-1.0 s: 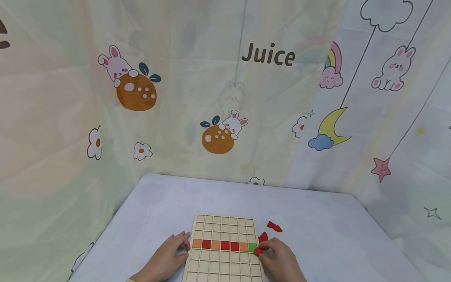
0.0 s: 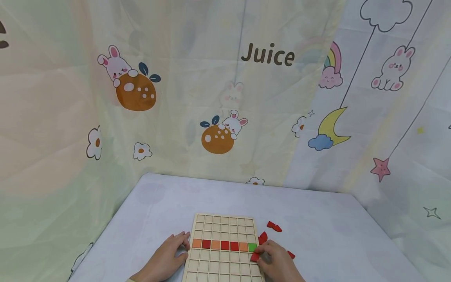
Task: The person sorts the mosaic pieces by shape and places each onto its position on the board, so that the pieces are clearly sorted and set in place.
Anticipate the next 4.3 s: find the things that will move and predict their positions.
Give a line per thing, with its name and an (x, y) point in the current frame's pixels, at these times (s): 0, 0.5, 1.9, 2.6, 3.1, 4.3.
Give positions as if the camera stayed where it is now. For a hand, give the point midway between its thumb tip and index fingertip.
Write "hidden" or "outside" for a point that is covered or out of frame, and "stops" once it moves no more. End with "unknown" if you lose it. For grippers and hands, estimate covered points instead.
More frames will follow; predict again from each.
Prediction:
red quarter-circle mosaic piece: (291, 255) (291, 255) (291, 255) (290, 253) (286, 252) (280, 249)
right hand: (256, 261) (256, 261) (301, 252) (288, 256) (288, 254) (283, 254)

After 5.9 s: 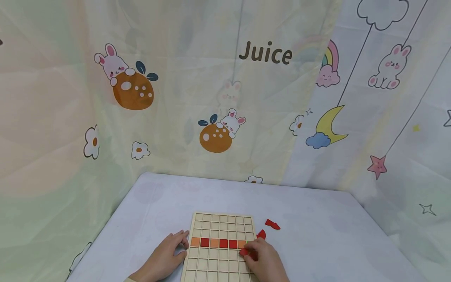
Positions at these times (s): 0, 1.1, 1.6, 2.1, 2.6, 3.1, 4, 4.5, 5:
right hand: (244, 256) (242, 261) (244, 258) (245, 258) (250, 256) (257, 255) (260, 250) (265, 243) (261, 241)

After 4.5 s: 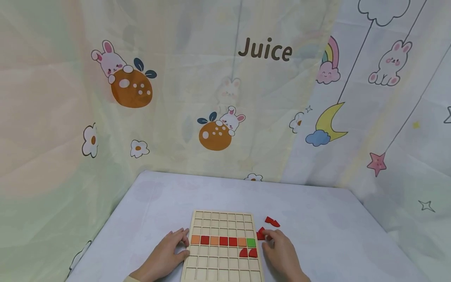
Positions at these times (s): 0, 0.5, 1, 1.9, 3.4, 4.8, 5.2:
red quarter-circle mosaic piece: (260, 237) (260, 237) (261, 237) (262, 239) (254, 239) (235, 250) (234, 252)
right hand: (264, 241) (261, 239) (261, 240) (262, 243) (255, 241) (235, 252) (235, 253)

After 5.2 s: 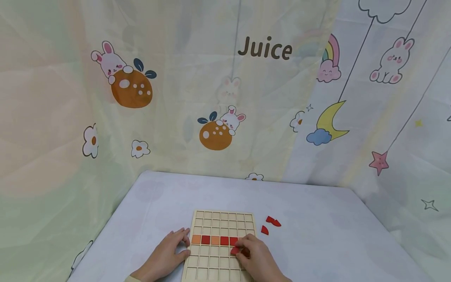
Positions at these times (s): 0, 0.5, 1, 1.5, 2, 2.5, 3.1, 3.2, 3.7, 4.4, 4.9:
right hand: (236, 253) (235, 254) (235, 252) (238, 252) (249, 244) (260, 239) (268, 235) (270, 235) (269, 234) (264, 236) (266, 238)

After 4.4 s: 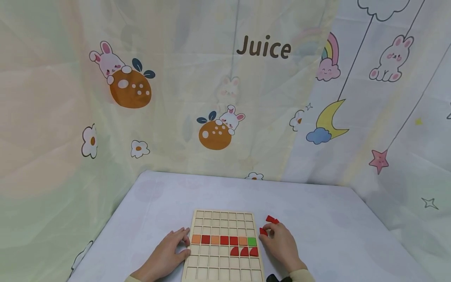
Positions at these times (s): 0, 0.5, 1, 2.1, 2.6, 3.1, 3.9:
red quarter-circle mosaic piece: (263, 232) (264, 234) (265, 234) (251, 234) (241, 241) (236, 244) (227, 249)
right hand: (264, 235) (266, 238) (268, 238) (253, 237) (242, 243) (238, 247) (227, 251)

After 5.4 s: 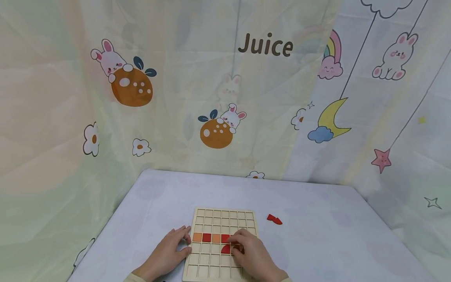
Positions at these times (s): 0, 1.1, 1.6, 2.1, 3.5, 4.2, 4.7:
right hand: (230, 248) (264, 228) (275, 227) (279, 225) stops

